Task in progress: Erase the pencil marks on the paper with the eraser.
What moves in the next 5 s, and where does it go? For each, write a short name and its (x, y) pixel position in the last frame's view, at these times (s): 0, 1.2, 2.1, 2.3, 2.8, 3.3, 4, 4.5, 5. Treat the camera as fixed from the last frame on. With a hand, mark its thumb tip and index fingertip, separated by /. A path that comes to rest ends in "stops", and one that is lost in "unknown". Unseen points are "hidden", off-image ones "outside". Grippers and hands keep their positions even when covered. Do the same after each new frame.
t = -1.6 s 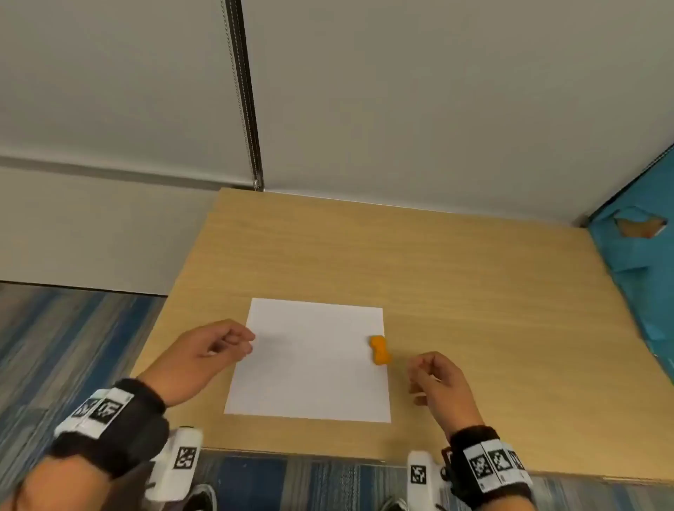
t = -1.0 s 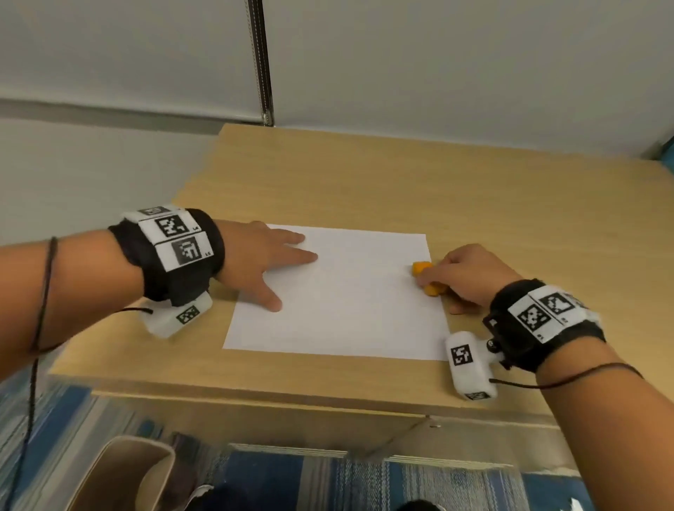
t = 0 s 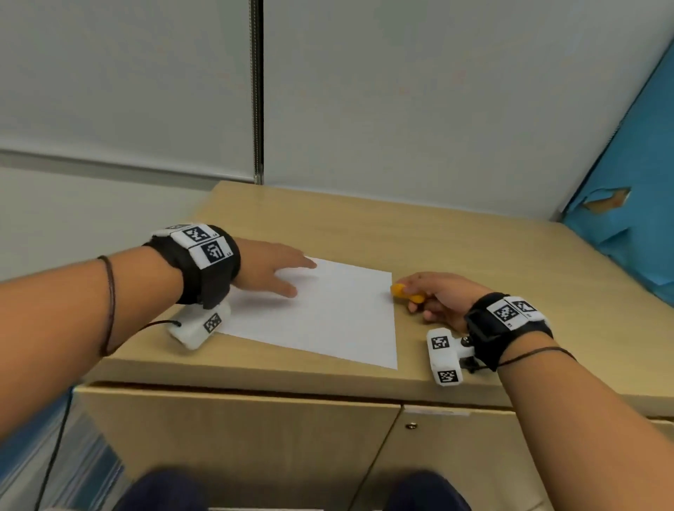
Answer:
white sheet of paper: (314, 307) (302, 281) (302, 282) (302, 283) (303, 282) (302, 282) (302, 287) (310, 302) (308, 302)
orange eraser: (406, 293) (376, 282) (361, 291) (355, 301) (355, 296) (355, 289) (363, 288) (369, 287) (370, 287)
left hand: (295, 290)/(314, 260) (344, 318)/(366, 275) (327, 333)/(361, 275) (326, 333)/(357, 276) (328, 332)/(358, 275) (329, 333)/(356, 278) (344, 334)/(359, 272) (330, 338)/(365, 276) (335, 345)/(364, 280)
right hand: (405, 288)/(399, 289) (368, 285)/(371, 280) (356, 294)/(364, 289) (349, 305)/(355, 299) (350, 300)/(356, 294) (351, 294)/(356, 291) (357, 292)/(363, 287) (364, 289)/(371, 286) (363, 293)/(369, 288)

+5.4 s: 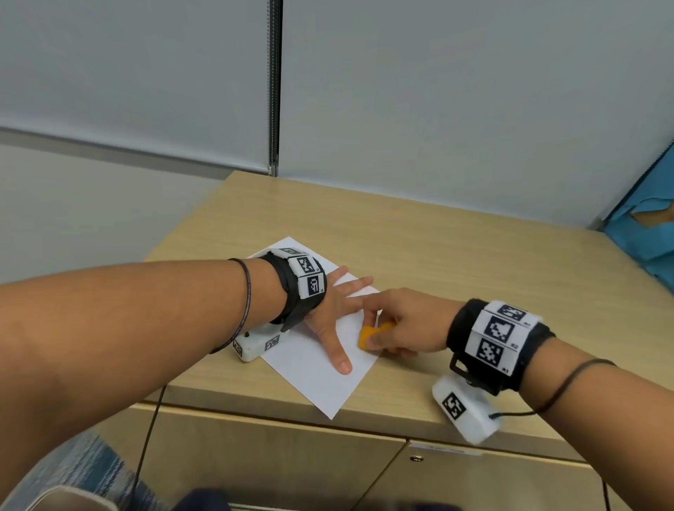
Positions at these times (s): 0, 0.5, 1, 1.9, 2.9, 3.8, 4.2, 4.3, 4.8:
white sheet of paper: (314, 318) (312, 319) (313, 317) (292, 326) (300, 325) (302, 324) (298, 325) (300, 327) (295, 349)
orange eraser: (372, 336) (383, 301) (372, 331) (378, 318) (369, 351) (360, 355) (393, 306) (395, 310) (389, 311)
left hand: (340, 369)/(377, 296) (339, 371)/(378, 291) (340, 370)/(378, 296) (332, 380)/(373, 303) (335, 388)/(379, 313) (342, 387)/(374, 312) (381, 337)/(363, 274) (377, 320)/(362, 269) (339, 368)/(368, 302)
right hand: (365, 340)/(372, 332) (376, 306)/(384, 301) (366, 334)/(371, 325) (370, 322)/(375, 315) (360, 353)/(370, 345) (351, 356)/(354, 345) (388, 307)/(397, 301) (388, 312)/(396, 305) (381, 313)/(382, 306)

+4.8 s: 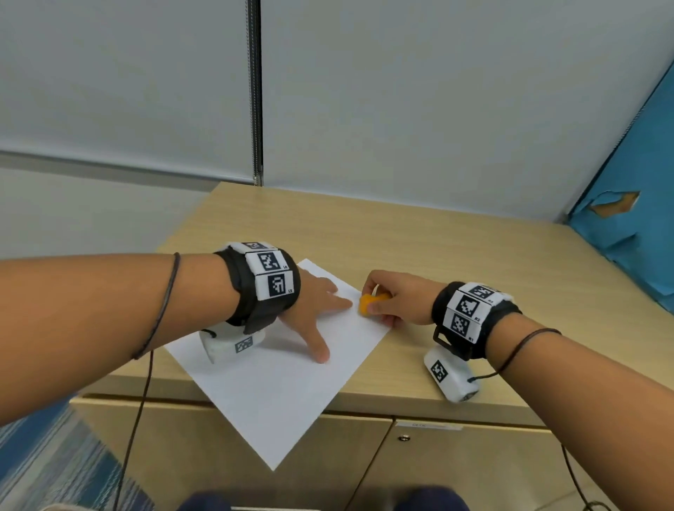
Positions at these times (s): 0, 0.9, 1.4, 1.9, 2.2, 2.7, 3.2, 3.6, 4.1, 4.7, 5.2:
white sheet of paper: (286, 342) (285, 337) (296, 330) (296, 332) (296, 333) (296, 333) (298, 333) (297, 334) (298, 329) (291, 329) (306, 314)
orange eraser: (372, 303) (361, 317) (369, 294) (367, 305) (370, 303) (359, 313) (356, 330) (360, 317) (387, 273) (368, 311) (364, 296)
left hand: (327, 356)/(352, 296) (326, 360)/(359, 290) (332, 360)/(362, 284) (333, 367)/(369, 291) (331, 369)/(367, 289) (331, 367)/(364, 289) (331, 368)/(365, 289) (331, 369)/(366, 290) (345, 358)/(353, 278) (302, 372)/(351, 298) (335, 356)/(358, 283)
right hand: (364, 306)/(365, 300) (353, 321)/(360, 311) (364, 294)/(371, 291) (361, 307)/(369, 301) (361, 307)/(371, 303) (354, 316)/(361, 312) (350, 333)/(358, 325) (353, 321)/(361, 316) (378, 275)/(388, 273) (358, 314)/(366, 309) (358, 298)/(366, 296)

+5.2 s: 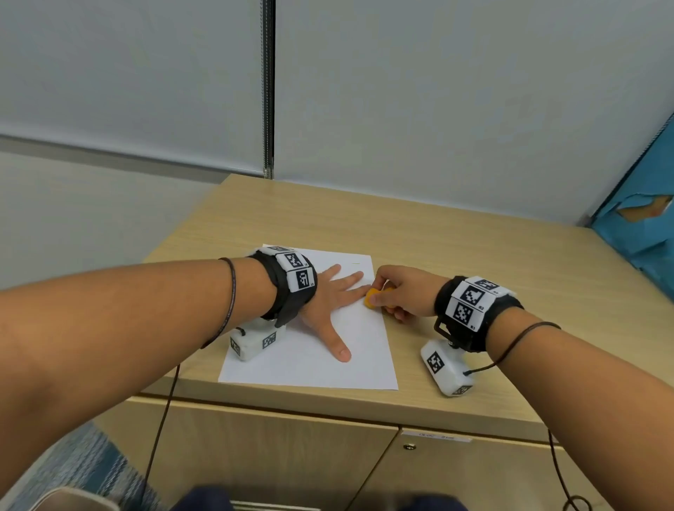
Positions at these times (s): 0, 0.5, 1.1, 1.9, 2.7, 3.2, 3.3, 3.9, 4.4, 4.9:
white sheet of paper: (312, 313) (312, 313) (312, 313) (312, 312) (313, 312) (313, 312) (316, 311) (320, 326) stops
orange eraser: (373, 297) (371, 312) (373, 302) (357, 334) (354, 343) (360, 325) (366, 319) (387, 311) (382, 324) (377, 342)
left hand: (341, 359)/(367, 283) (333, 366)/(368, 287) (333, 366)/(368, 285) (332, 368)/(367, 286) (331, 370)/(368, 286) (331, 371)/(366, 292) (320, 368)/(366, 294) (336, 362)/(355, 289) (337, 374)/(378, 300) (336, 375)/(377, 297)
right hand: (367, 298)/(375, 296) (363, 319)/(370, 311) (364, 306)/(373, 301) (350, 339)/(358, 330) (343, 347)/(353, 340) (350, 327)/(361, 323) (359, 323)/(367, 318) (378, 315)/(385, 308) (374, 326)/(381, 319) (370, 348)/(379, 339)

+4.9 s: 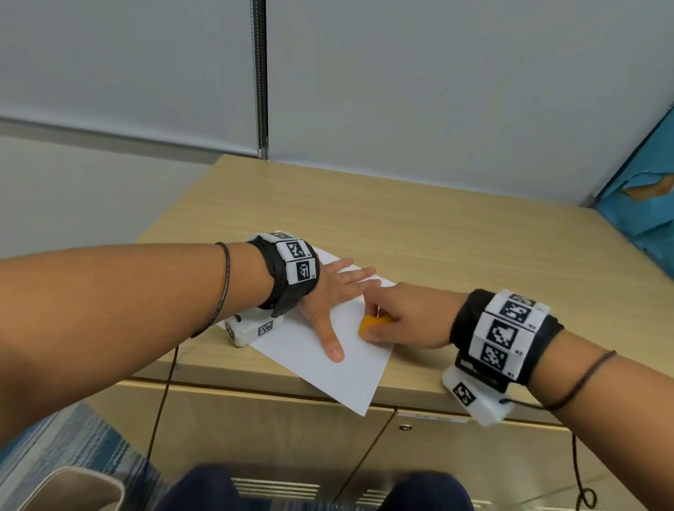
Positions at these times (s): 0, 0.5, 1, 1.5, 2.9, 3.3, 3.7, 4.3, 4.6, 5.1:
white sheet of paper: (318, 312) (319, 311) (303, 302) (296, 327) (293, 329) (296, 330) (297, 329) (297, 330) (297, 329) (304, 324)
orange eraser: (373, 325) (380, 306) (385, 290) (373, 280) (367, 308) (366, 298) (369, 291) (369, 311) (369, 293) (365, 277)
left hand: (332, 357)/(374, 280) (333, 356)/(373, 279) (361, 336)/(358, 260) (324, 348)/(343, 281) (312, 364)/(364, 278) (316, 363)/(362, 273) (315, 363)/(358, 270) (316, 362)/(359, 270) (316, 361)/(357, 268) (321, 352)/(354, 263)
right hand: (366, 330)/(375, 322) (370, 308)/(375, 297) (378, 290)/(391, 287) (365, 284)/(374, 279) (359, 311)/(369, 305) (359, 305)/(365, 297) (361, 298)/(370, 291) (360, 317)/(367, 308) (361, 300)/(369, 293) (357, 282)/(366, 277)

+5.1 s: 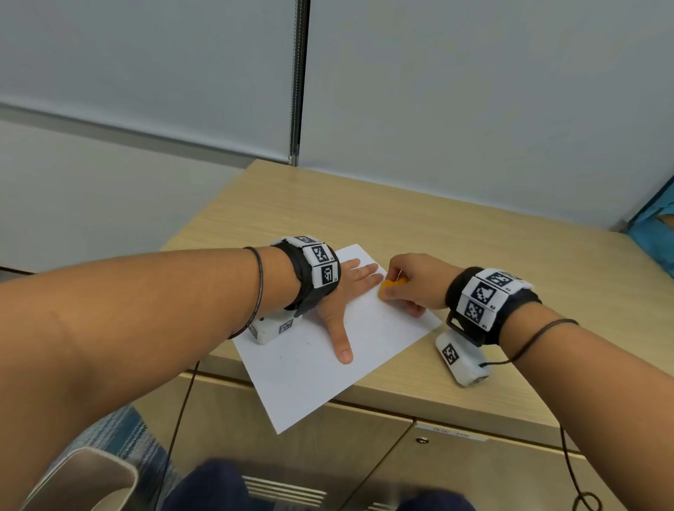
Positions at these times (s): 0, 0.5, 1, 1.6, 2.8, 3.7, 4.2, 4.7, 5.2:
white sheet of paper: (327, 328) (329, 326) (328, 326) (328, 326) (303, 333) (324, 311) stops
orange eraser: (391, 287) (390, 307) (371, 342) (393, 306) (410, 305) (383, 328) (387, 331) (377, 336) (382, 320)
left hand: (344, 357)/(379, 272) (344, 357)/(381, 273) (344, 359)/(382, 274) (346, 361)/(383, 273) (315, 365)/(375, 309) (335, 364)/(377, 281) stops
right hand: (382, 291)/(391, 286) (380, 308)/(391, 306) (365, 344)/(375, 336) (382, 313)/(393, 305) (398, 308)/(407, 302) (374, 332)/(381, 324) (378, 341)/(388, 332) (367, 338)/(378, 329) (371, 322)/(381, 317)

